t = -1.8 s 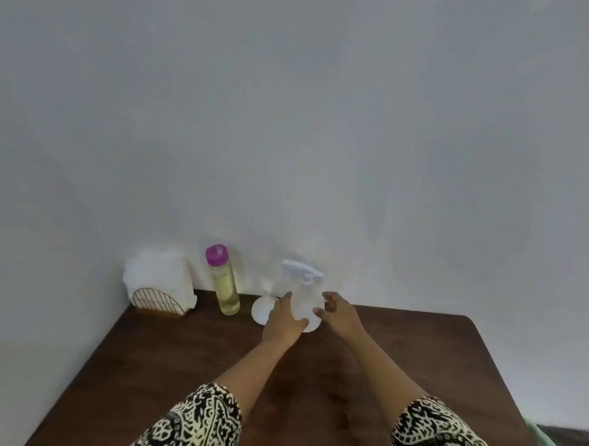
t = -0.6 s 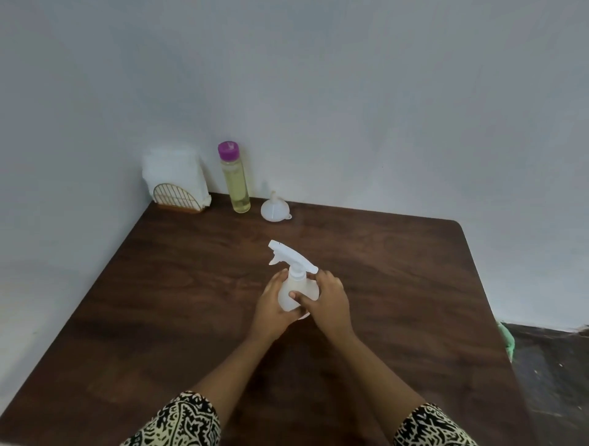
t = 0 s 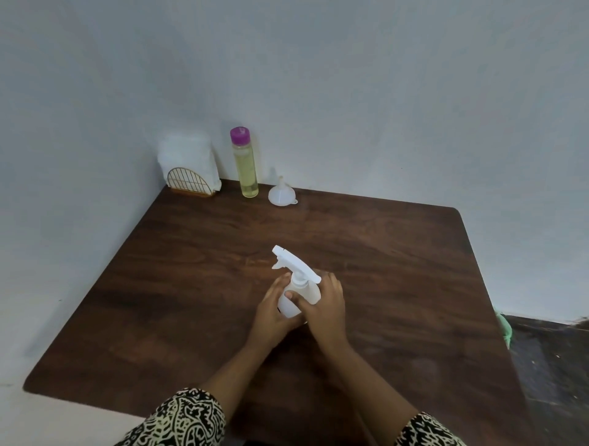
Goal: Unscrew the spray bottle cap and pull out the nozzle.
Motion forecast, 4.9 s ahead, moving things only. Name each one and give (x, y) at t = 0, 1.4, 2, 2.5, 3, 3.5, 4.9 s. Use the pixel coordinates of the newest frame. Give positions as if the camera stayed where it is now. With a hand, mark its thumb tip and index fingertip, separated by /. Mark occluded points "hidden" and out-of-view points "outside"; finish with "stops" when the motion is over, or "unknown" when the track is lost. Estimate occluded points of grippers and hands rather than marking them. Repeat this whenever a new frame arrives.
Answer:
white spray nozzle with tube: (297, 266) (294, 266) (295, 266) (295, 263) (295, 266) (292, 266) (305, 188)
right hand: (288, 291)/(303, 277) (284, 288)/(305, 257) (283, 294)/(297, 265) (291, 297)/(292, 260) (292, 291)/(288, 259) (294, 282)/(297, 265) (304, 222)/(305, 200)

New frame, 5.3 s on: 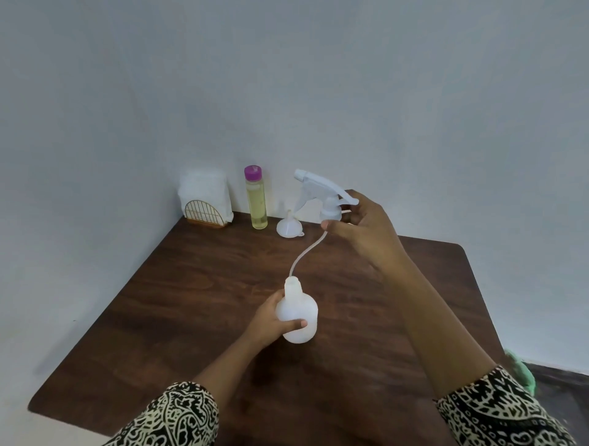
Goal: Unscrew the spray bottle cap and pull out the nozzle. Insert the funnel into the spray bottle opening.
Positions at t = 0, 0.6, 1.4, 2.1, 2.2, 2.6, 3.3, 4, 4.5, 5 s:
white spray nozzle with tube: (327, 190) (348, 181) (368, 140) (378, 282) (374, 287) (357, 293) (357, 293) (350, 296) stops
left hand: (309, 323)/(296, 295) (300, 272)/(286, 258) (289, 229)/(290, 230) (354, 385)/(354, 387) (353, 391)/(354, 392) (358, 401)/(358, 404) (360, 384)/(362, 393) (257, 304)/(256, 298) (275, 295)/(257, 273) (275, 297)/(258, 273)
right hand: (323, 222)/(325, 200) (341, 210)/(346, 191) (354, 169)/(360, 150) (379, 301)/(378, 295) (377, 304)/(376, 299) (363, 307)/(361, 301) (360, 307)/(366, 304) (343, 266)/(350, 261) (299, 227)/(303, 219) (290, 212)/(288, 211)

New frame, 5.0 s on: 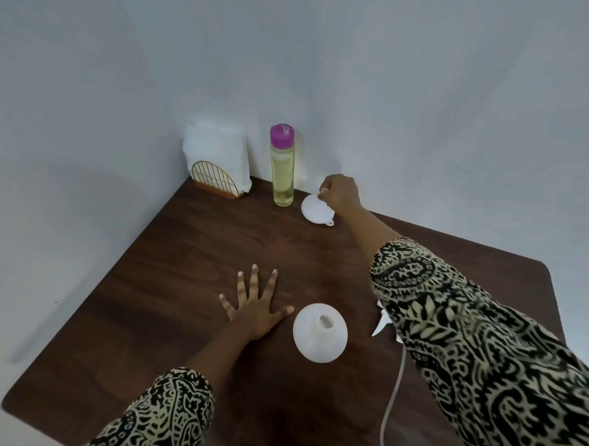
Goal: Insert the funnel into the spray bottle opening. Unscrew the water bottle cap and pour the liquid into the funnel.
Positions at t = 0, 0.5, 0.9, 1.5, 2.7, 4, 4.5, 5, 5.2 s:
white plastic funnel: (318, 209) (332, 234) (315, 269) (329, 293) (330, 307) (337, 315) stops
clear bottle of yellow liquid: (283, 175) (283, 175) (283, 175) (283, 175) (283, 175) (283, 175) (282, 175) (255, 194) (236, 249)
purple bottle cap: (283, 136) (283, 136) (283, 136) (283, 136) (283, 136) (283, 136) (281, 137) (251, 128) (225, 138)
left hand: (294, 306)/(275, 269) (269, 276)/(267, 269) (280, 280)/(283, 283) (289, 291)/(297, 292) (297, 294)/(302, 296) (278, 315)/(243, 273) (277, 315)/(244, 273) (266, 315)/(237, 274) (203, 264)/(185, 231)
right hand: (325, 194)/(322, 192) (362, 249)/(368, 248) (332, 314)/(336, 295) (377, 299)/(363, 288) (361, 311)/(354, 300) (302, 197)/(314, 181) (263, 157)/(286, 140) (227, 174)/(248, 127) (188, 221)/(221, 138)

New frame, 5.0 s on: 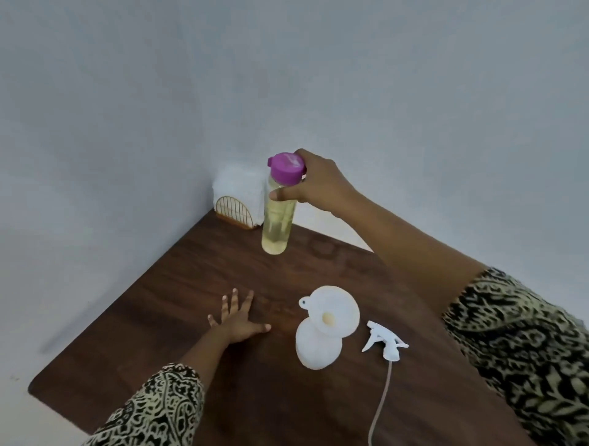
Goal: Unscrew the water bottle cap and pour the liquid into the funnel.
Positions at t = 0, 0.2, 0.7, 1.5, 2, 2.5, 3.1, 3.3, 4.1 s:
clear bottle of yellow liquid: (280, 214) (275, 240) (259, 338) (267, 364) (276, 354) (285, 359) (294, 356) (299, 358) (315, 362)
purple bottle cap: (287, 168) (290, 167) (249, 272) (274, 293) (291, 314) (295, 302) (319, 317) (327, 329) (354, 311)
left hand: (272, 324)/(249, 289) (239, 259)/(227, 236) (296, 307)/(269, 271) (316, 324)/(288, 286) (321, 322)/(293, 281) (324, 327)/(302, 286) (333, 335)/(308, 289) (335, 336)/(314, 291) (351, 344)/(330, 301)
right hand: (268, 195)/(283, 169) (264, 206)/(282, 168) (205, 285)/(266, 247) (246, 289)/(264, 250) (236, 257)/(306, 235) (262, 284)/(330, 262) (344, 341)/(260, 262) (285, 290)/(356, 259) (344, 322)/(310, 284)

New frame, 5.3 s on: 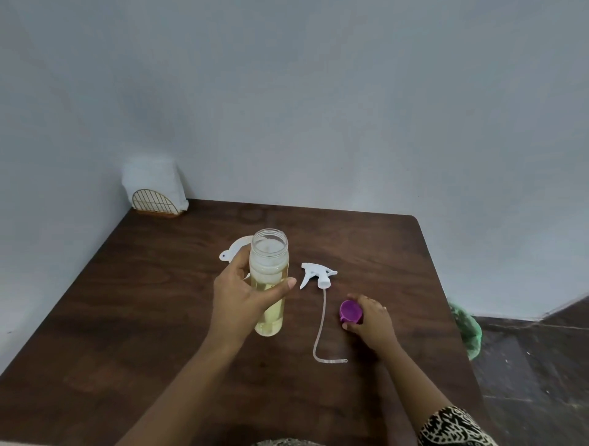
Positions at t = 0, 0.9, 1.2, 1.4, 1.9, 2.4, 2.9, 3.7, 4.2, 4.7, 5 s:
white plastic funnel: (239, 249) (239, 249) (252, 256) stops
clear bottle of yellow liquid: (269, 283) (293, 261) (307, 262) (308, 265) (310, 270) (304, 263) stops
left hand: (295, 283)/(274, 249) (273, 246)/(252, 210) (221, 250)/(221, 248) (224, 254)/(226, 252) (227, 256)/(228, 255) (231, 257)/(229, 255) stops
right hand: (342, 328)/(349, 297) (278, 283)/(293, 242) (293, 280)/(305, 237) (296, 282)/(305, 241) (301, 289)/(306, 247) (302, 284)/(303, 242) (307, 283)/(305, 241) (310, 281)/(303, 238) (306, 279)/(300, 236) stops

